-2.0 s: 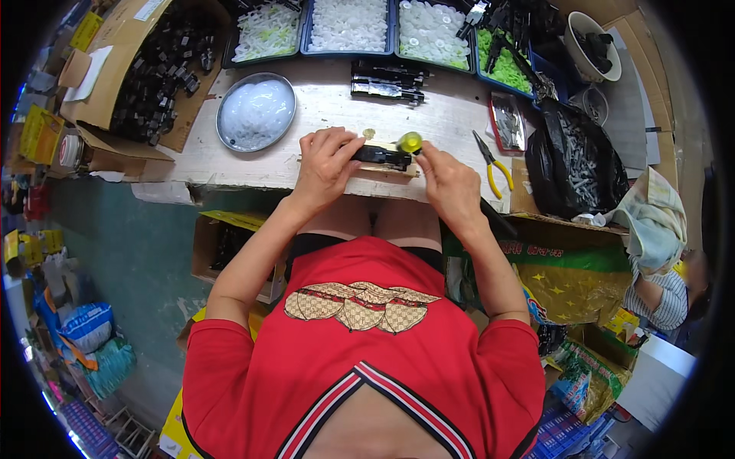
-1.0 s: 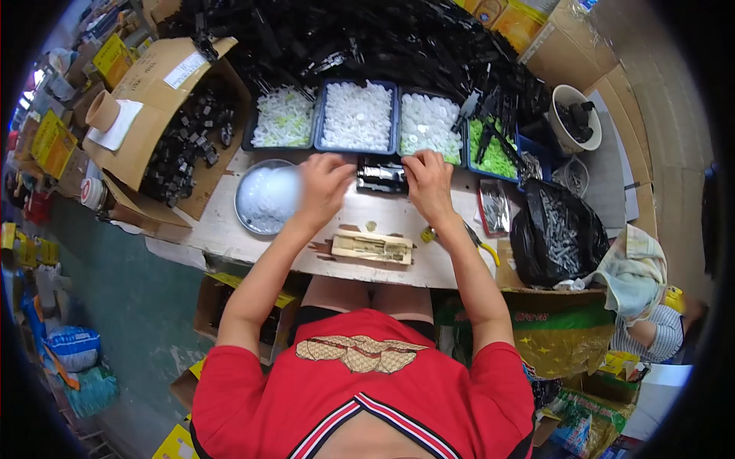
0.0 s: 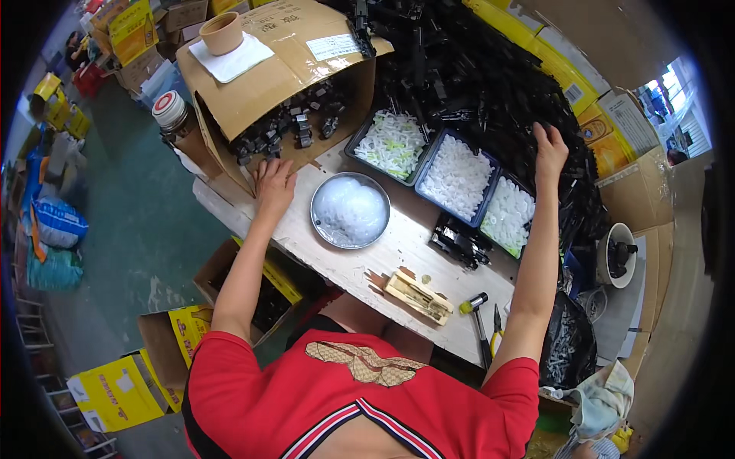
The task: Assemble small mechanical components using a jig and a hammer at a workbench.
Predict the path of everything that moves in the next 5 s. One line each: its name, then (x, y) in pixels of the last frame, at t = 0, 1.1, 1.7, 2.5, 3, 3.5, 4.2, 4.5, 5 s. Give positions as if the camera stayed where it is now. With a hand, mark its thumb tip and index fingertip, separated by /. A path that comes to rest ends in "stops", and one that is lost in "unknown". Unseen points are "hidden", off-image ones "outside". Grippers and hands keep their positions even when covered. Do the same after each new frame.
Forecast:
small white plastic gear: hidden hidden hidden hidden hidden (450, 173) (419, 252) (433, 276) (430, 293)
thin metal pin: hidden hidden hidden hidden hidden hidden hidden (520, 297) (440, 295)
left hand: (294, 177)/(290, 163) (294, 168)/(294, 159) (406, 278)/(405, 273) (425, 237)/(423, 228) (449, 187)/(446, 174) (448, 173)/(452, 166) (415, 249)/(423, 241) (428, 275)/(437, 268) (424, 292)/(432, 283)
right hand: (536, 123)/(540, 122) (393, 299)/(403, 277) (429, 301)/(432, 293) (522, 303)/(528, 295) (526, 308)/(524, 306) (527, 306)/(528, 303) (523, 295)/(521, 294) (520, 301)/(519, 300) (445, 297)/(447, 295)

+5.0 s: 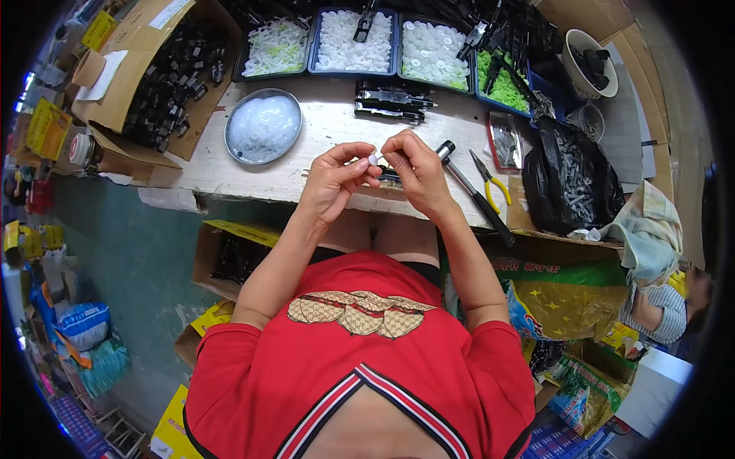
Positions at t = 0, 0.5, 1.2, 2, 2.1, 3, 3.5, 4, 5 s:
small white plastic gear: (372, 160) (367, 163) (364, 160) (353, 159) (353, 159) hidden hidden hidden hidden
small white plastic gear: hidden hidden hidden hidden hidden hidden (409, 139) (385, 167) hidden
thin metal pin: hidden hidden hidden hidden hidden hidden (427, 147) (390, 161) hidden
left hand: (364, 161)/(370, 148) (360, 163)/(366, 150) (357, 168)/(363, 155) (349, 164)/(352, 154) (350, 165)/(352, 154) (408, 58)/(410, 57) (410, 141)/(413, 133) (381, 168)/(389, 159) (349, 151)/(351, 147)
right hand: (387, 155)/(389, 152) (379, 156)/(382, 155) (374, 163)/(375, 158) (365, 168)/(367, 165) (365, 169)/(367, 165) (430, 168)/(432, 164) (429, 134)/(428, 127) (392, 144)/(391, 143) (382, 170)/(382, 164)

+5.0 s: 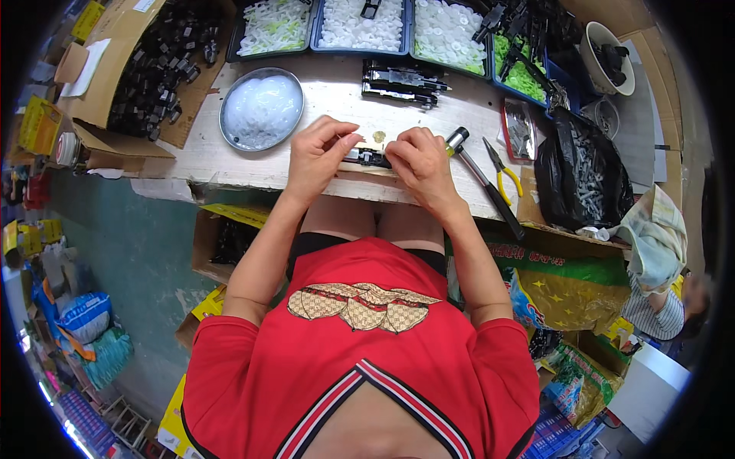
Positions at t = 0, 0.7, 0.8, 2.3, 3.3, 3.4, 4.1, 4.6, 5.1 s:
small green plastic gear: hidden hidden hidden hidden hidden hidden (414, 149) (403, 153) (400, 157)
thin metal pin: hidden hidden hidden hidden hidden hidden (444, 142) (419, 144) (414, 147)
left hand: (357, 136)/(359, 132) (376, 160)/(375, 147) (379, 159)/(377, 146) (452, 123)/(456, 110) (504, 79)/(506, 79) (508, 70)/(510, 72) (421, 149)/(433, 143) (398, 151)/(415, 144) (395, 154)/(412, 149)
right hand: (392, 157)/(392, 151) (437, 148)/(436, 144) (445, 147)/(444, 143) (519, 141)/(516, 137) (523, 145)/(521, 139) (524, 145)/(522, 139) (452, 141)/(446, 134) (427, 138)/(419, 132) (420, 140)/(415, 134)

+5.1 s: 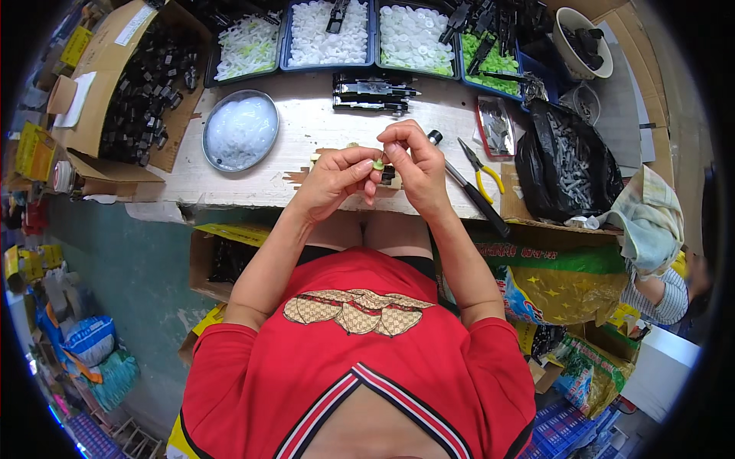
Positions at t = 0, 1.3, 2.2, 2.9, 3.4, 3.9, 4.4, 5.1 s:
small green plastic gear: (378, 165) (358, 157) hidden hidden hidden (357, 169) stops
thin metal pin: (382, 155) (367, 162) hidden hidden hidden hidden hidden hidden
translucent white plastic plunger: hidden hidden hidden hidden hidden hidden (230, 50) (254, 95)
left hand: (365, 163)/(383, 156) (347, 158)/(368, 154) (347, 176)/(346, 170) (353, 173)/(353, 165) (357, 179)/(358, 169) (228, 63)/(240, 53) (228, 56)/(228, 51) (237, 136)/(240, 131)
right hand: (388, 147)/(382, 142) (378, 166)/(378, 159) (363, 171)/(367, 169) (467, 134)/(470, 131) (567, 173)/(571, 165) (563, 170)/(565, 165) (566, 165)/(570, 163) (581, 148)/(585, 139)

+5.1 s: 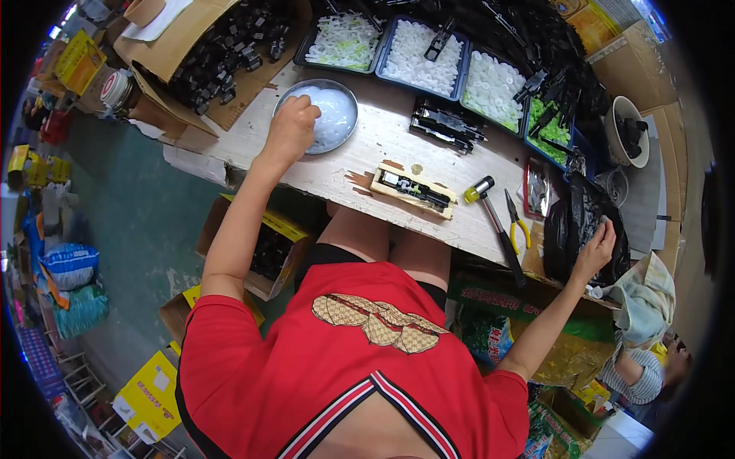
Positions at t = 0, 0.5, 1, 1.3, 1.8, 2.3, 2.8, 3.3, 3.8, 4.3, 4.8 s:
black plastic housing cover: (556, 146) (556, 146) (556, 146) (556, 146) (556, 146) (556, 146) (556, 146) (556, 146) (556, 146) (553, 146) (504, 159)
translucent white plastic plunger: (346, 89) (363, 143) (408, 170) hidden hidden hidden hidden hidden hidden hidden hidden
small grey plastic tube: (604, 219) (455, 180) (432, 179) (426, 187) (444, 200) (438, 197) stops
left hand: (310, 121)/(315, 118) (353, 146)/(354, 138) (396, 173)/(398, 165) (404, 184)/(411, 177) (407, 195)/(412, 175) (408, 195)/(415, 177) (409, 195)/(411, 187) unknown
right hand: (603, 225)/(608, 218) (463, 192)/(464, 177) (428, 189)/(428, 176) (426, 196)/(425, 181) (452, 206)/(449, 202) (443, 205)/(442, 198) (443, 202)/(445, 198) (441, 203)/(447, 206) (440, 203)/(448, 203) (559, 147)/(557, 138) (499, 167)/(499, 151)

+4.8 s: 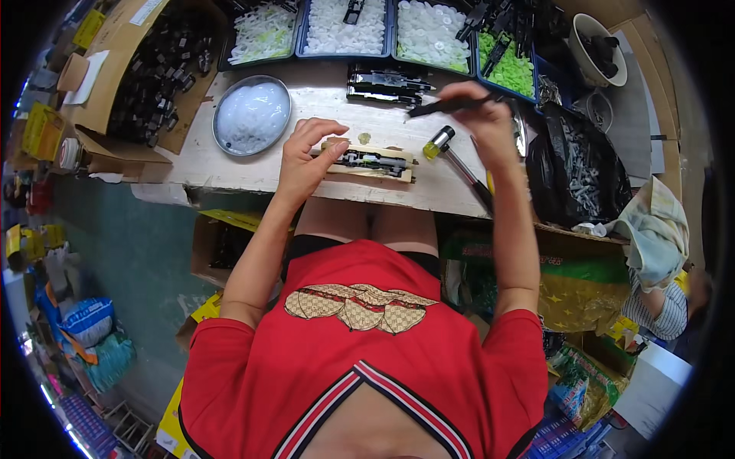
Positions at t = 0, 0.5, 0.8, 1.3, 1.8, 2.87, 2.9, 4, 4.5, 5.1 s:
small hammer with yellow tip: (462, 170) (462, 170) (462, 170) (462, 170) (454, 165) (390, 167) (391, 170) (367, 135) (331, 125) (433, 130)
black plastic housing cover: (452, 104) (374, 158) (372, 160) (373, 161) (372, 162) (371, 159) (371, 159) (371, 159) (371, 159) (378, 164)
left hand: (348, 151)/(347, 133) (348, 168)/(354, 144) (343, 169)/(351, 149) (340, 168)/(351, 150) (339, 167)/(363, 158) (337, 163)/(368, 161) (338, 164)/(368, 162) (337, 164)/(354, 127) (371, 199)/(382, 181) (355, 167)/(367, 151)
right hand: (451, 114)/(445, 96) (429, 147)/(428, 128) (441, 156)/(440, 143) (450, 160)/(450, 151) (462, 171)/(463, 158) (415, 179)/(424, 173) (414, 180)/(423, 174) (391, 149)/(392, 145) (373, 140)/(372, 128) (445, 143)/(447, 130)

